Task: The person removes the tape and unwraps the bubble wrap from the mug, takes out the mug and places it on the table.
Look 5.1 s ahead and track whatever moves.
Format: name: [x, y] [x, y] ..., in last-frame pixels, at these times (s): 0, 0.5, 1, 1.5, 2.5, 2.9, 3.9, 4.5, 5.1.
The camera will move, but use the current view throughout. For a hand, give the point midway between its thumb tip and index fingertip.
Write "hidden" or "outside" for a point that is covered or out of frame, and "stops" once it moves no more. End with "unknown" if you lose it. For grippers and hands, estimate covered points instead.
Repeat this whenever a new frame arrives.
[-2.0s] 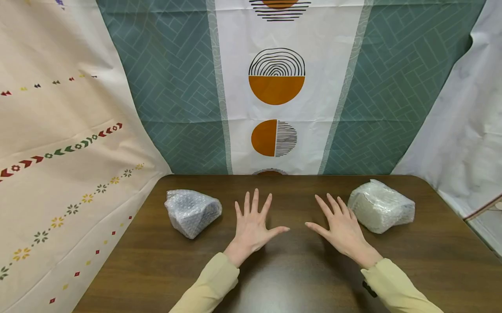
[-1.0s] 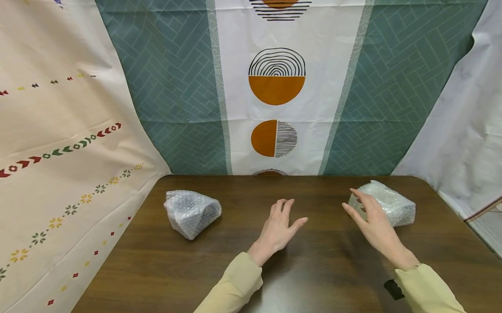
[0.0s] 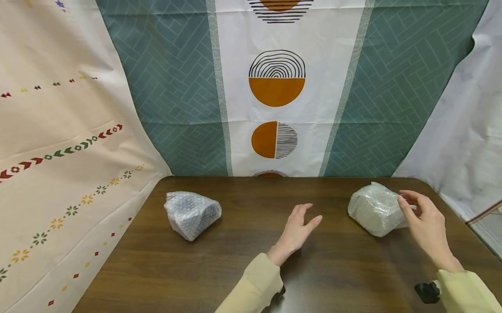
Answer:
clear bubble wrap sheet: [380, 209] [380, 209] [380, 209] [377, 207] [368, 211] [366, 212] [358, 215] [349, 217] [346, 218]
left hand: [315, 210] [327, 211] [334, 216] [341, 216] [349, 217] [349, 218] [340, 217] [331, 217] [320, 210]
right hand: [400, 196] [413, 198] [409, 199] [404, 200] [389, 203] [386, 204] [376, 209] [368, 210] [367, 211]

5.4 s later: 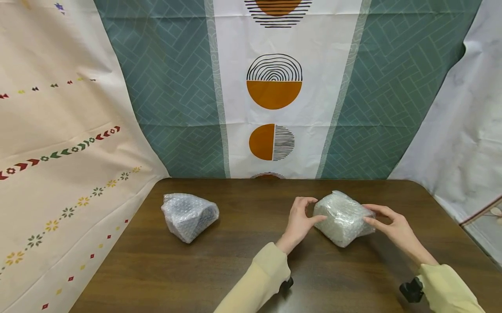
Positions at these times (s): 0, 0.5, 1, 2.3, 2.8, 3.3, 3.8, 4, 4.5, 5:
clear bubble wrap sheet: [343, 218] [342, 218] [336, 219] [310, 220] [301, 220] [294, 219] [288, 217] [287, 217] stops
left hand: [321, 209] [326, 210] [320, 211] [294, 213] [283, 213] [276, 211] [269, 209] stops
right hand: [364, 214] [362, 213] [355, 214] [326, 215] [317, 215] [308, 213] [301, 211] [300, 211] stops

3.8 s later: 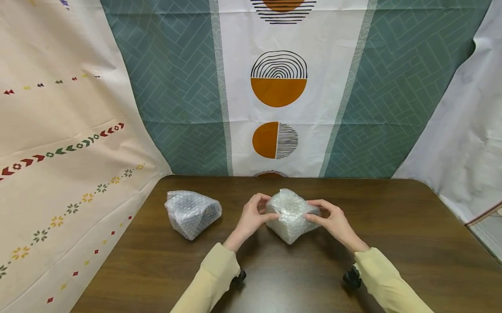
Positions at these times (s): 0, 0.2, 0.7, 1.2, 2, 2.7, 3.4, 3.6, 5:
left hand: [272, 207] [272, 207] [271, 206] [271, 204] [271, 205] [271, 204] [268, 204] [266, 204] [275, 223]
right hand: [305, 210] [303, 210] [303, 208] [302, 207] [303, 205] [297, 204] stops

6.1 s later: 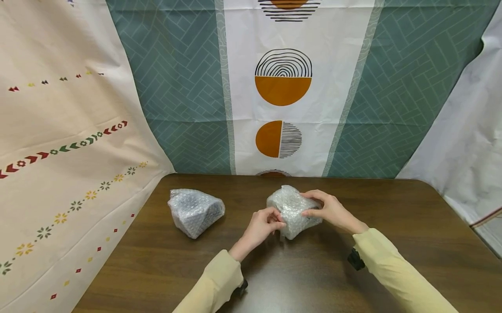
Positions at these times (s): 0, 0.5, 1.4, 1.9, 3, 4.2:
left hand: [281, 224] [279, 220] [275, 203] [270, 197] [277, 205] [281, 208]

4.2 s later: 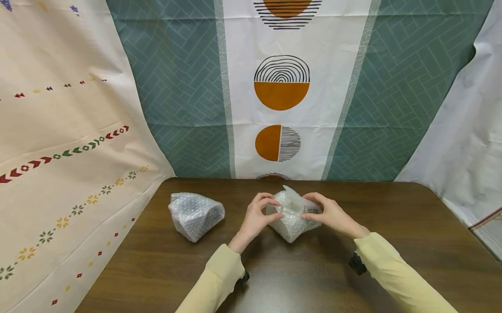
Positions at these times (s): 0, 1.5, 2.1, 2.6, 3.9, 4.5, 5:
right hand: [299, 208] [320, 196] [324, 195] [325, 197] [326, 200] [318, 195] [310, 199]

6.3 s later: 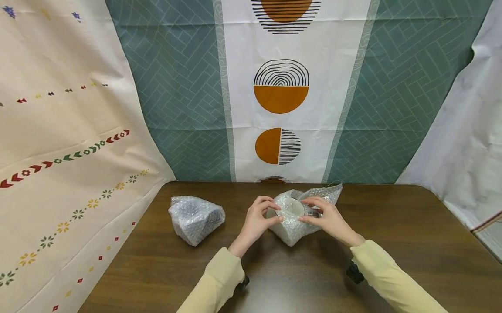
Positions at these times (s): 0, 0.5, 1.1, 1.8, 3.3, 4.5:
left hand: [280, 214] [279, 213] [277, 207] [273, 201] [259, 196] [253, 195]

